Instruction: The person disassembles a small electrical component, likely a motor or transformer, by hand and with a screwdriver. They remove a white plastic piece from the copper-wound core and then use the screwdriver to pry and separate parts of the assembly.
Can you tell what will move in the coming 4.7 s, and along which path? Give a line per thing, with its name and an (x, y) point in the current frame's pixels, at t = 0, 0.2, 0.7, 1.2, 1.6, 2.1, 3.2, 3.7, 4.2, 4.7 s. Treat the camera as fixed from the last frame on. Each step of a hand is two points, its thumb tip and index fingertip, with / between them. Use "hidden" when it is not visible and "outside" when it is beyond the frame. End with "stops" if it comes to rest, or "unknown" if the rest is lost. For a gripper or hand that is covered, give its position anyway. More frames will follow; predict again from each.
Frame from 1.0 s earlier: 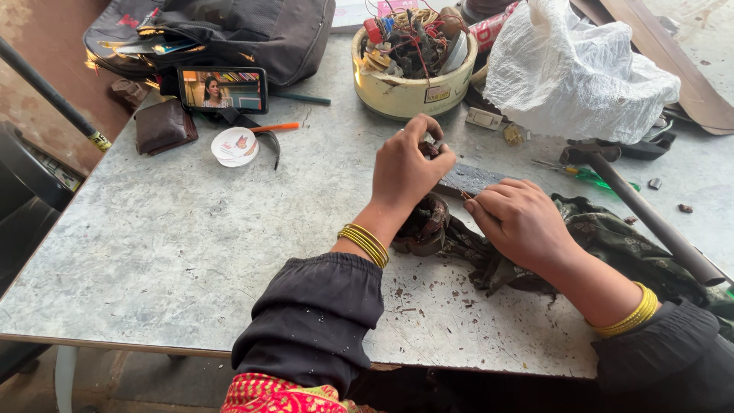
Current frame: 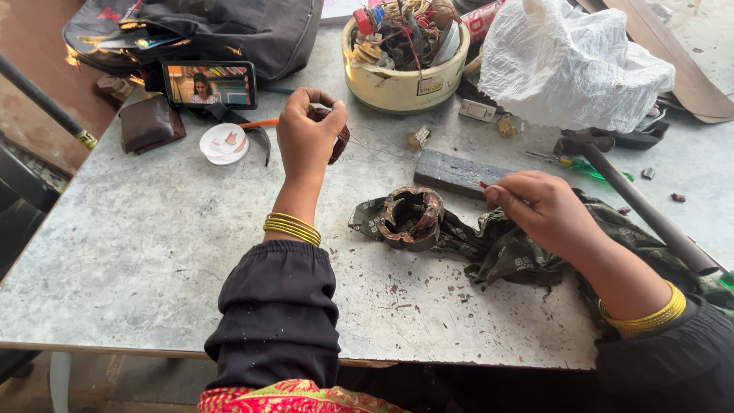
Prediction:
hammer with dark pipe handle: (631, 196) (631, 196) (631, 196) (631, 196) (631, 196) (661, 202) (528, 173) (556, 180) (590, 186) (590, 186)
dark copper winding bundle: (334, 134) (345, 139) (449, 193) (449, 193) (436, 179) hidden hidden hidden hidden hidden
small copper wire piece: (485, 186) (493, 179) (483, 186) (482, 183) (476, 160) (457, 157) (451, 164) (474, 161) (487, 181) hidden
left hand: (340, 105)/(330, 108) (367, 109)/(349, 115) (471, 200)/(462, 185) (465, 193)/(463, 185) (450, 181)/(449, 178) (441, 175)/(435, 169) (436, 177)/(427, 164) (452, 178)/(447, 170) (474, 189)/(465, 182) (477, 200)/(463, 179)
right hand: (490, 196)/(491, 199) (497, 189)/(492, 181) (492, 198)/(489, 181) (484, 198)/(487, 178) (503, 172)/(508, 155) (605, 164)/(607, 153) (509, 169)/(494, 149) (515, 171)/(521, 128) (500, 191)/(500, 176) (506, 189)/(500, 175)

